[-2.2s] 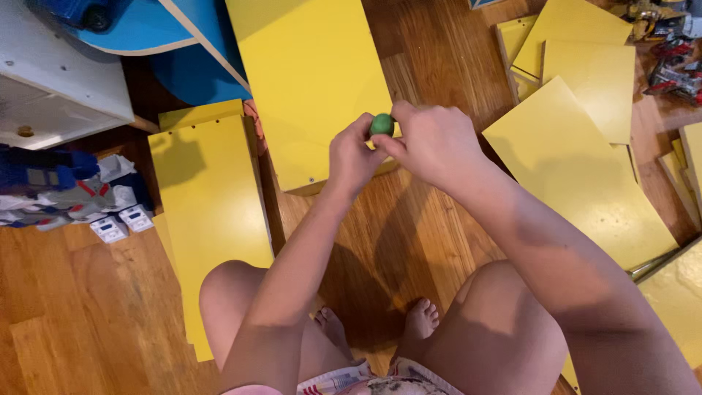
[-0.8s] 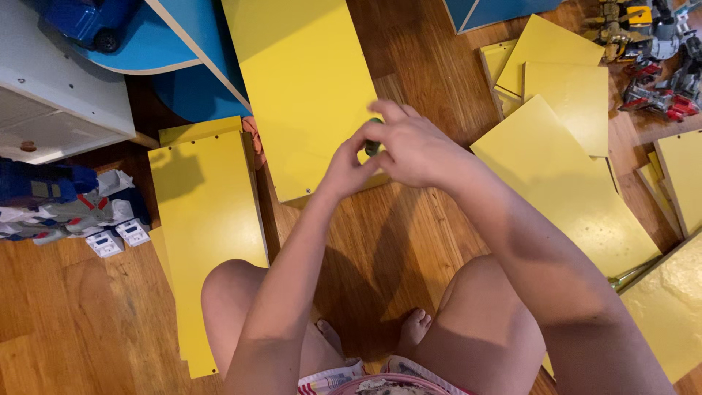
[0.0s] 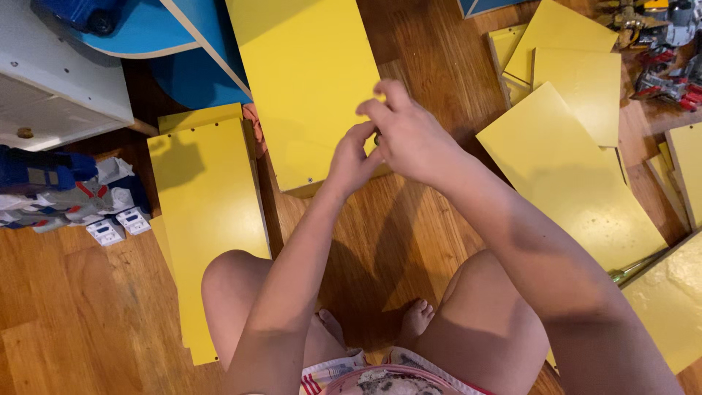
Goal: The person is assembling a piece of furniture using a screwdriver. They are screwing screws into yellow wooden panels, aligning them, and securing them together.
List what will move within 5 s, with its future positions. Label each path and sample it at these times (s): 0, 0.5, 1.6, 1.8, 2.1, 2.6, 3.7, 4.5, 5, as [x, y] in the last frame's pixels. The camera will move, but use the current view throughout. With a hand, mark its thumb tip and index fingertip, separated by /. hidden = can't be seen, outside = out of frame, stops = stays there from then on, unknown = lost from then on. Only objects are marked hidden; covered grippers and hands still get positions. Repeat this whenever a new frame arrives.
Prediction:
green and black screwdriver: [378, 138] [372, 126] [385, 122] [373, 125] [384, 128] [386, 125] [372, 136] [358, 169] [429, 214]
small dark screw: hidden hidden hidden hidden hidden hidden hidden [400, 134] [475, 186]
left hand: [391, 146]/[385, 123] [382, 147]/[382, 132] [381, 151]/[379, 134] [382, 140]/[367, 133] [384, 154]/[381, 137] [388, 149]/[387, 132] [388, 152]/[384, 143] [375, 182]/[373, 182] [428, 226]/[423, 225]
right hand: [382, 136]/[365, 108] [375, 143]/[361, 105] [368, 124]/[379, 90] [375, 140]/[376, 113] [377, 139]/[391, 108] [386, 131]/[405, 116] [372, 146]/[370, 123] [415, 139]/[416, 134] [475, 192]/[476, 191]

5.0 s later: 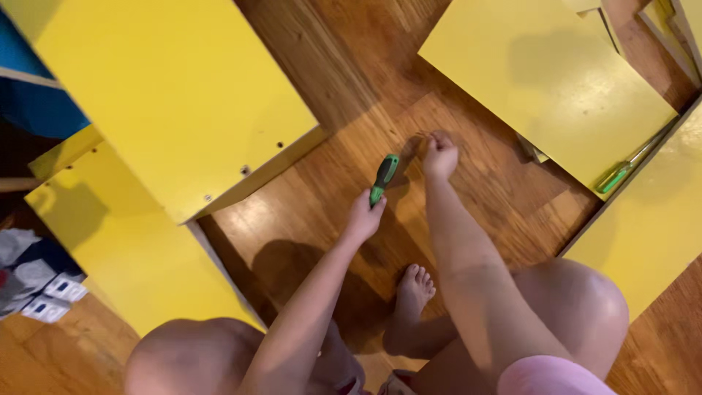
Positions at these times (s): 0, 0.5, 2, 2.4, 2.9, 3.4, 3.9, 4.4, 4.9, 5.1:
green and black screwdriver: [383, 182] [371, 189] [222, 170] [233, 191] [215, 191] [209, 182] [208, 179] [199, 164] [213, 173] [224, 166]
left hand: [384, 196]/[380, 196] [373, 203]/[365, 201] [229, 196]/[226, 169] [256, 202]/[253, 188] [243, 193]/[230, 171] [249, 190]/[241, 174] [244, 183]/[237, 172] [249, 176]/[236, 164] [249, 172]/[245, 170] [257, 167]/[256, 170]
right hand: [430, 134]/[431, 133] [430, 148]/[431, 144] [193, 169]/[198, 170] [173, 199]/[197, 206] [163, 214]/[188, 214] [157, 214]/[193, 213] [165, 210]/[183, 205] [154, 190]/[180, 183] [157, 201]/[178, 196] [143, 184]/[184, 189]

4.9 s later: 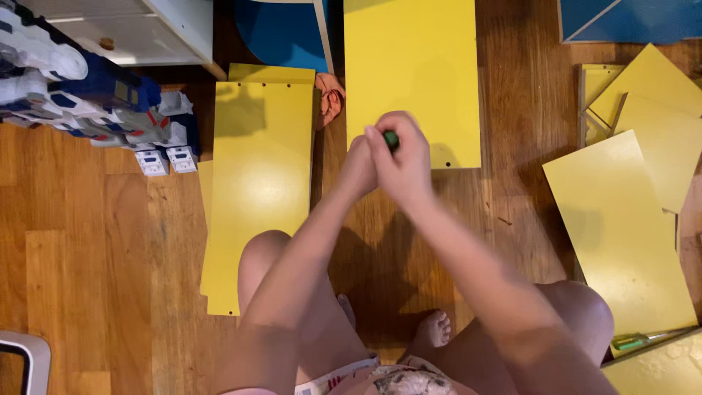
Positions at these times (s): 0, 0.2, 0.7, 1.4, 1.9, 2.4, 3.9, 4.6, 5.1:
left hand: [392, 156]/[388, 153] [396, 156]/[392, 158] [400, 168]/[398, 164] [395, 156]/[393, 148] [394, 154]/[392, 158] [403, 150]/[400, 145] [393, 158]/[396, 154] [397, 144]/[391, 141] [402, 146]/[399, 141]
right hand: [374, 135]/[385, 141] [370, 117]/[385, 139] [367, 129]/[383, 148] [376, 127]/[387, 132] [383, 138]/[419, 133] [390, 141]/[424, 116] [394, 160]/[379, 155] [386, 132]/[405, 117] [394, 137]/[419, 134]

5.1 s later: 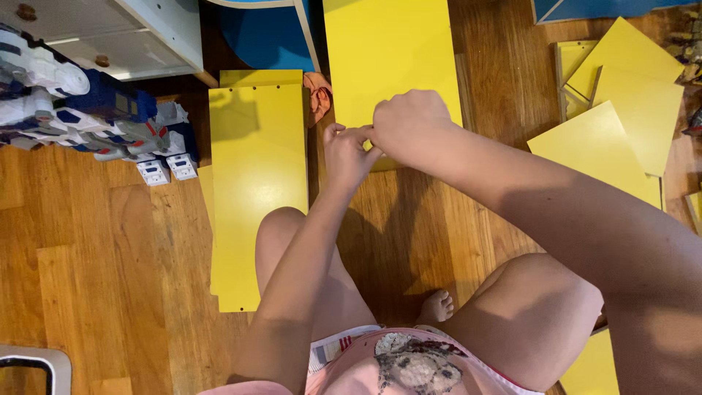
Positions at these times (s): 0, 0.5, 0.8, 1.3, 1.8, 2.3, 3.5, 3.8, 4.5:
right hand: [372, 136]/[397, 130] [372, 137]/[391, 127] [362, 160]/[342, 144] [366, 159]/[347, 143] [369, 155]/[361, 128] [375, 143]/[381, 114] [373, 148]/[352, 137] [372, 136]/[393, 125] [362, 152]/[347, 108]

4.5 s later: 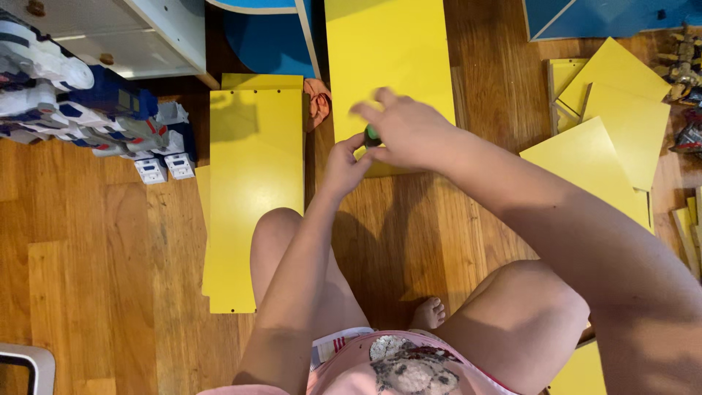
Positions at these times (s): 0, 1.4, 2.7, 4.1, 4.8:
green and black screwdriver: [372, 135] [373, 140] [368, 127] [369, 173] [433, 211]
small dark screw: hidden hidden hidden [424, 142] [480, 199]
left hand: [376, 152]/[379, 138] [382, 145]/[377, 140] [383, 143]/[377, 137] [377, 187]/[380, 189] [435, 220]/[430, 222]
right hand: [367, 152]/[353, 109] [373, 131]/[383, 116] [373, 140]/[384, 118] [431, 152]/[431, 146] [473, 201]/[474, 200]

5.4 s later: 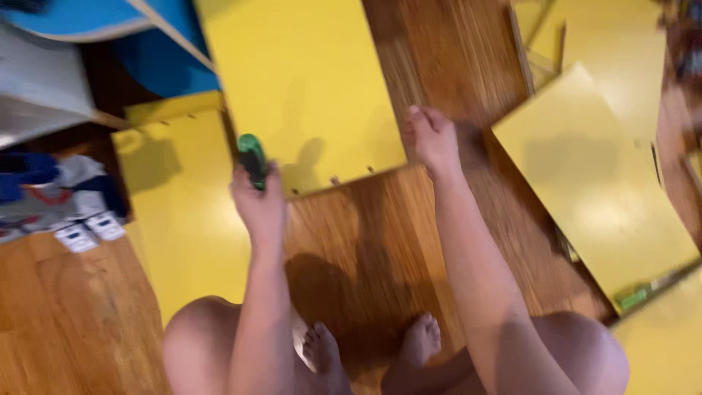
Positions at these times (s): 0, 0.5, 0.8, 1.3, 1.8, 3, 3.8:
green and black screwdriver: [253, 162] [220, 129] [223, 131] [268, 141] outside [514, 361] [521, 362]
long yellow panel with holes: [302, 88] [267, 22] [270, 23] [390, 27] outside [635, 379] [622, 371]
left hand: [276, 169]/[274, 173] [237, 130]/[243, 134] [236, 130]/[243, 137] [285, 143]/[287, 141] outside [526, 370]/[517, 368] [524, 378]/[513, 380]
right hand: [416, 116]/[410, 119] [365, 76]/[370, 94] [374, 75]/[375, 99] [466, 141]/[462, 165] outside outside outside

